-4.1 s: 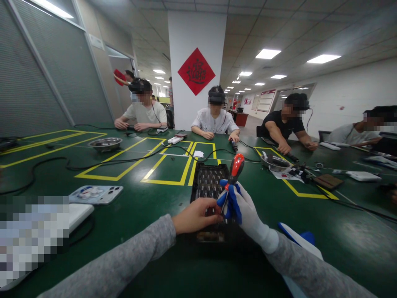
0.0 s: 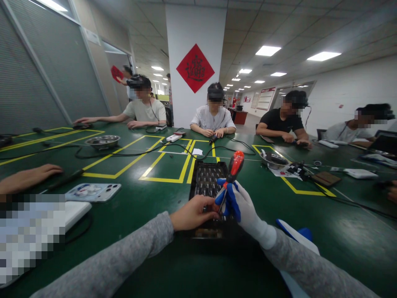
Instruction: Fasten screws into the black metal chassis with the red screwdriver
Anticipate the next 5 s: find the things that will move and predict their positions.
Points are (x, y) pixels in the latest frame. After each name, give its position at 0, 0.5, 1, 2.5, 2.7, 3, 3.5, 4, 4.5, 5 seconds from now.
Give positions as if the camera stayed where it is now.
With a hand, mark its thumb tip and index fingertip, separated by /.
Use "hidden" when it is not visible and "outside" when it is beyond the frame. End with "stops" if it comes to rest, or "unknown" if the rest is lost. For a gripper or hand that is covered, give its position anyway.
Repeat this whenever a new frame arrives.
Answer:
red and black screwdriver: (231, 176) (230, 177) (231, 176) (232, 177) (232, 177) (234, 176) (234, 179) (234, 179) (238, 178) (244, 174)
left hand: (220, 216)/(219, 217) (219, 217)/(218, 218) (220, 214)/(219, 216) (220, 217)/(218, 216) (219, 216)/(219, 217) (219, 210)/(219, 212) (205, 191)/(192, 197) (204, 188)/(199, 198) (202, 202)/(211, 194) (205, 199)/(212, 196)
right hand: (231, 185)/(222, 182) (231, 184)/(222, 183) (232, 185)/(223, 182) (231, 184)/(225, 182) (231, 184)/(224, 181) (234, 184)/(227, 179) (229, 183)/(225, 177) (229, 183)/(225, 178) (235, 180)/(229, 176) (240, 175)/(234, 172)

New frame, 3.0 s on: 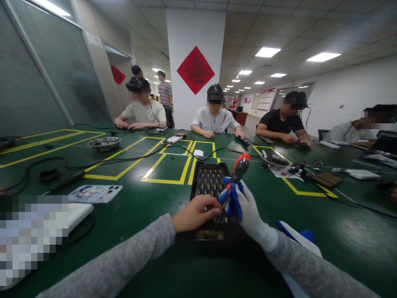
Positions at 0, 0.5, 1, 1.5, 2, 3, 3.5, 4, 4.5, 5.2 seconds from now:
red and black screwdriver: (236, 177) (236, 180) (235, 181) (239, 179) (245, 175) (251, 190) (240, 209) (244, 203) (256, 196) (251, 192)
left hand: (221, 212)/(221, 213) (207, 192)/(193, 198) (206, 190)/(200, 200) (204, 204)/(212, 195) (206, 201)/(214, 198) (214, 202)/(219, 201) (215, 204)/(220, 202) (214, 203)/(220, 201) (215, 194)/(217, 202) (222, 203)/(223, 226)
right hand: (236, 185)/(228, 180) (230, 185)/(226, 179) (230, 185)/(226, 179) (236, 182)/(230, 178) (242, 177)/(235, 174) (245, 196)/(242, 187) (233, 218)/(228, 197) (236, 212)/(233, 193) (247, 204)/(243, 190) (247, 196)/(241, 194)

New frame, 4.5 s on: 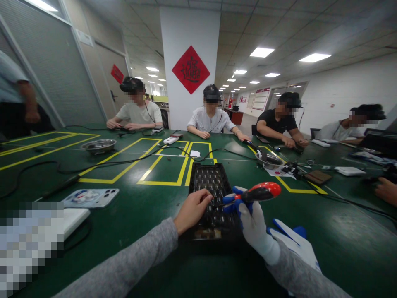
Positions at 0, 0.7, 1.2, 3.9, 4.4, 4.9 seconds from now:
red and black screwdriver: (249, 196) (245, 193) (244, 193) (257, 194) (258, 193) (251, 185)
left hand: (211, 195)/(213, 202) (218, 204)/(219, 225) (219, 206)/(218, 228) unknown
right hand: (241, 204)/(238, 191) (241, 197)/(236, 194) (240, 198)/(235, 194) (251, 198)/(247, 188) (249, 200)/(246, 196) (248, 187)/(241, 180)

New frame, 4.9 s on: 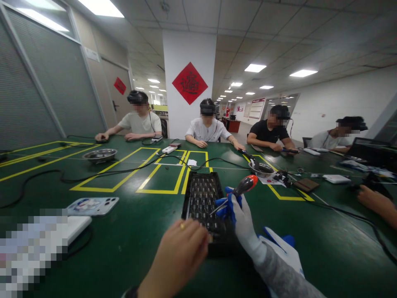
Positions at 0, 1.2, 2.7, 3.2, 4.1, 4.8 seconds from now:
red and black screwdriver: (237, 192) hidden (229, 197) (226, 198) (230, 197) (230, 196)
left hand: (205, 236)/(206, 233) (214, 224)/(213, 223) (186, 202)/(187, 189) (185, 203)/(187, 188) (215, 242)/(211, 239) (214, 231)/(214, 226)

